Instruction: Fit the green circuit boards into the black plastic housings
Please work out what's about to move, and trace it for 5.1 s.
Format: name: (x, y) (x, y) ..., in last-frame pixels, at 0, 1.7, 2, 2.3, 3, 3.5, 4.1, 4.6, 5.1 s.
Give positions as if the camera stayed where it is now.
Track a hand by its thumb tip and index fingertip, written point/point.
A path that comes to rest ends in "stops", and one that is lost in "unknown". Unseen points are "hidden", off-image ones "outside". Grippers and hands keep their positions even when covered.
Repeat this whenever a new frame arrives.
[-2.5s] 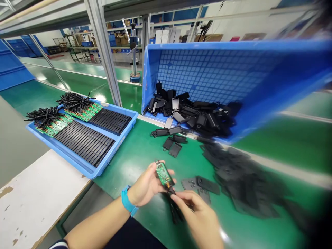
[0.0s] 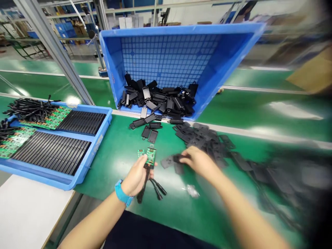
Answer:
green circuit board with cable: (141, 154) (141, 154) (143, 157) (161, 157) (155, 170) (153, 167) (136, 153) (152, 160) hidden
black plastic housing: (137, 124) (138, 121) (125, 136) (139, 159) (155, 170) (153, 167) (137, 155) (152, 163) (159, 164)
flat black housing cover: (168, 162) (168, 162) (168, 162) (168, 162) (168, 162) (168, 162) (167, 163) (159, 165) (159, 164)
left hand: (147, 155)/(151, 158) (140, 126)/(136, 120) (126, 132)/(125, 130) (134, 151)/(140, 152) (155, 162)/(156, 156) (153, 162)/(154, 157) (140, 152)/(141, 150) (152, 160)/(160, 160) (161, 172)/(159, 156)
right hand: (182, 158)/(183, 157) (229, 158)/(224, 156) (143, 171)/(145, 173) (166, 175)/(164, 178) (164, 185)/(161, 185) (161, 179)/(160, 183) (161, 166)/(164, 156) (159, 173)/(160, 161) (164, 169)/(164, 153)

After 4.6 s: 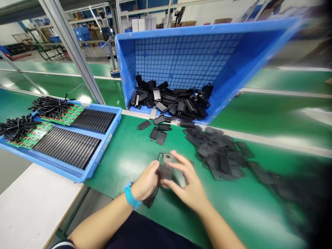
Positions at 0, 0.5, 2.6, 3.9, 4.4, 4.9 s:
black plastic housing: (160, 165) (167, 167) hidden hidden hidden hidden
strip of green circuit boards with cables: hidden hidden hidden (14, 136) outside (55, 131)
strip of green circuit boards with cables: hidden hidden hidden hidden (24, 135) (60, 166)
left hand: (160, 162)/(168, 163) (169, 175)/(167, 159) (117, 182)/(123, 181) outside outside (55, 137)/(61, 127)
right hand: (167, 176)/(169, 163) (173, 173)/(173, 156) unknown

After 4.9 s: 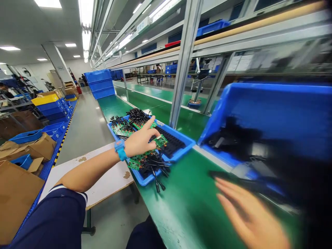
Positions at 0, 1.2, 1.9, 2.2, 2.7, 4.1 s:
strip of green circuit boards with cables: (155, 140) outside outside (286, 246) (264, 240) (254, 236)
left hand: (153, 144)/(159, 139) (248, 205)/(267, 219) (244, 202)/(264, 219) (242, 203)/(248, 198) (246, 224)/(252, 228) (241, 239)/(239, 222)
right hand: (215, 195)/(210, 180) outside outside outside outside (258, 240)/(254, 248)

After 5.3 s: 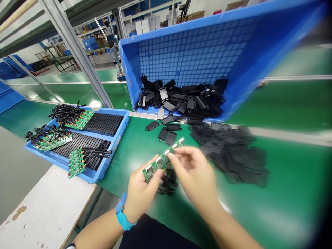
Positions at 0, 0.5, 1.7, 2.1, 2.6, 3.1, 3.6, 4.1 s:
strip of green circuit boards with cables: (163, 160) (164, 161) (165, 165) (165, 166) (166, 168) (165, 170) (165, 166) (170, 173)
left hand: (160, 171)/(160, 157) (160, 173)/(161, 158) (159, 173)/(157, 159) (159, 174)/(157, 162) (160, 178)/(164, 173) (158, 179)/(162, 173) (156, 169)/(158, 166) (158, 172)/(162, 170)
right hand: (172, 153)/(173, 151) (173, 156)/(170, 157) (184, 156)/(182, 161) (191, 149)/(190, 151) (194, 151)/(191, 152) (194, 151)/(194, 154) (218, 193)/(220, 202) (202, 169)/(192, 165)

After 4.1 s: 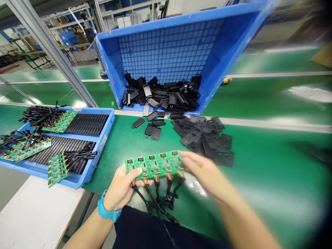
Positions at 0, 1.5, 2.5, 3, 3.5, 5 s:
strip of green circuit boards with cables: (155, 165) (139, 150) hidden hidden hidden hidden
green circuit board with cable: hidden hidden (193, 172) (163, 162) (160, 167) (159, 165)
black plastic housing: (138, 122) (138, 122) (134, 141) (155, 162) (159, 167) (160, 166)
left hand: (143, 166)/(148, 163) (125, 149)/(128, 150) (125, 134)/(129, 139) (142, 147)/(160, 151) (160, 160)/(161, 156) (141, 152)/(158, 150)
right hand: (182, 157)/(174, 155) (139, 145)/(141, 140) (191, 184)/(187, 175) (173, 183)/(172, 185) (171, 187)/(169, 188) (169, 182)/(170, 189)

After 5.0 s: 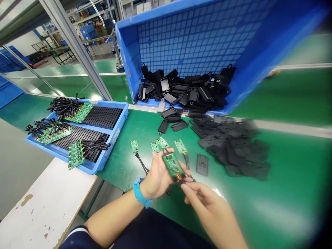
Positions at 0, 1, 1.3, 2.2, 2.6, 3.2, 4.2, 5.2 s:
green circuit board with cable: (181, 147) (181, 147) (181, 147) (181, 147) (181, 147) (181, 147) (170, 159) (171, 162)
black plastic housing: (173, 167) (172, 161) (174, 165) (185, 162) (191, 170) hidden hidden hidden
flat black housing cover: (202, 165) (202, 165) (202, 165) (187, 162) (190, 170) hidden hidden hidden
black plastic housing: (163, 127) (163, 127) (163, 127) (163, 127) (163, 127) (164, 126) (169, 159) (170, 161)
left hand: (155, 150)/(173, 150) (175, 157)/(172, 149) (178, 164)/(175, 155) (179, 158)/(183, 152) (191, 174)/(187, 157) (167, 132)/(160, 126) (167, 152)/(169, 146) (174, 155)/(173, 147)
right hand: (184, 186)/(184, 193) (181, 175)/(179, 181) (179, 174)/(177, 184) (193, 163)/(189, 160) (192, 168)/(185, 158) unknown

